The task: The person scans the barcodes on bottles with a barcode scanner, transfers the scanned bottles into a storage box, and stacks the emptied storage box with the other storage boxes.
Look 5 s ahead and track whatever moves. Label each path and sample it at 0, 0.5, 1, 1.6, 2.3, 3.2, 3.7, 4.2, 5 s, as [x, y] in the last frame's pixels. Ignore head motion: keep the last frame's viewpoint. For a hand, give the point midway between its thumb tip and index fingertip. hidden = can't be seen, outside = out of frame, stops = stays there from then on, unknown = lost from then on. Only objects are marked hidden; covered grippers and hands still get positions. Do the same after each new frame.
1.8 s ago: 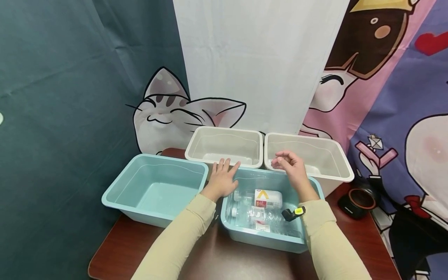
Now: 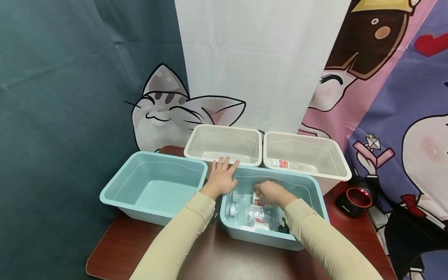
clear bottle with white, yellow and red label: [256, 198] [256, 200] [256, 200] [256, 201] [256, 198] [259, 195] [260, 191] [263, 187] [268, 178]
right hand: [256, 199] [256, 201] [257, 203] [258, 204] [260, 202] [260, 198] [260, 193] [263, 188] [268, 177]

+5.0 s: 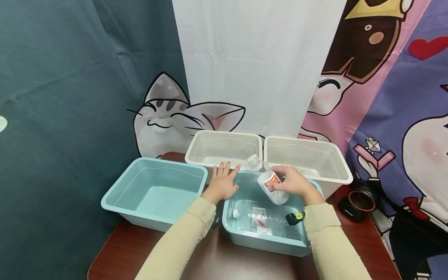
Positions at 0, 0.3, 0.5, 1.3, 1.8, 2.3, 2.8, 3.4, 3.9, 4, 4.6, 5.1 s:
clear bottle with white, yellow and red label: [269, 181] [270, 177] [274, 174] [280, 168] [282, 166] [283, 166] [287, 167] [288, 166] [291, 168] [291, 168] [294, 168] [297, 168]
right hand: [269, 181] [272, 175] [276, 171] [281, 164] [285, 156] [287, 157] [289, 157] [295, 153] [296, 155] [296, 156] [303, 156] [306, 156]

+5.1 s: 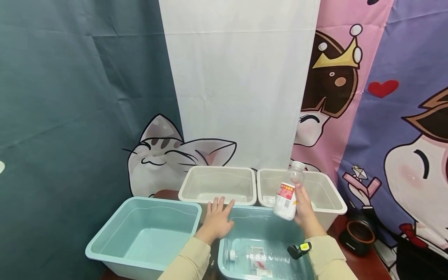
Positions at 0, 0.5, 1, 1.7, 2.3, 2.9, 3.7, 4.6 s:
clear bottle with white, yellow and red label: [288, 194] [293, 191] [298, 188] [302, 187] [303, 187] [302, 188] [306, 186] [333, 186]
right hand: [295, 181] [301, 180] [306, 176] [310, 174] [313, 174] [306, 176] [310, 175] [335, 176]

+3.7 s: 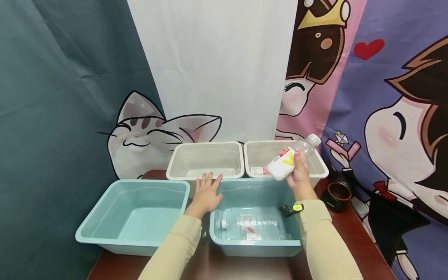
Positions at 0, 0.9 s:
clear bottle with white, yellow and red label: [291, 159] [317, 158]
right hand: [295, 149] [319, 148]

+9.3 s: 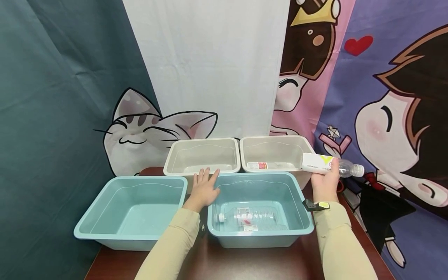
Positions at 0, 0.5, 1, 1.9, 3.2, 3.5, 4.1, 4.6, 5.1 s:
clear bottle with white, yellow and red label: hidden hidden [299, 156] [284, 157] [278, 156] [277, 161] stops

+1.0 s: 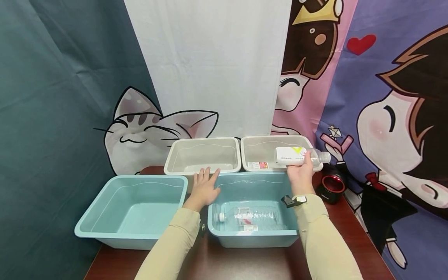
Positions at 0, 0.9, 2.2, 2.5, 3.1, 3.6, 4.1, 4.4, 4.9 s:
clear bottle with white, yellow and red label: [300, 156] [285, 156] [279, 156] [278, 161] stops
right hand: [309, 148] [292, 148] [287, 155] [286, 155] [271, 151] [249, 169] [243, 189] [244, 200] [248, 215]

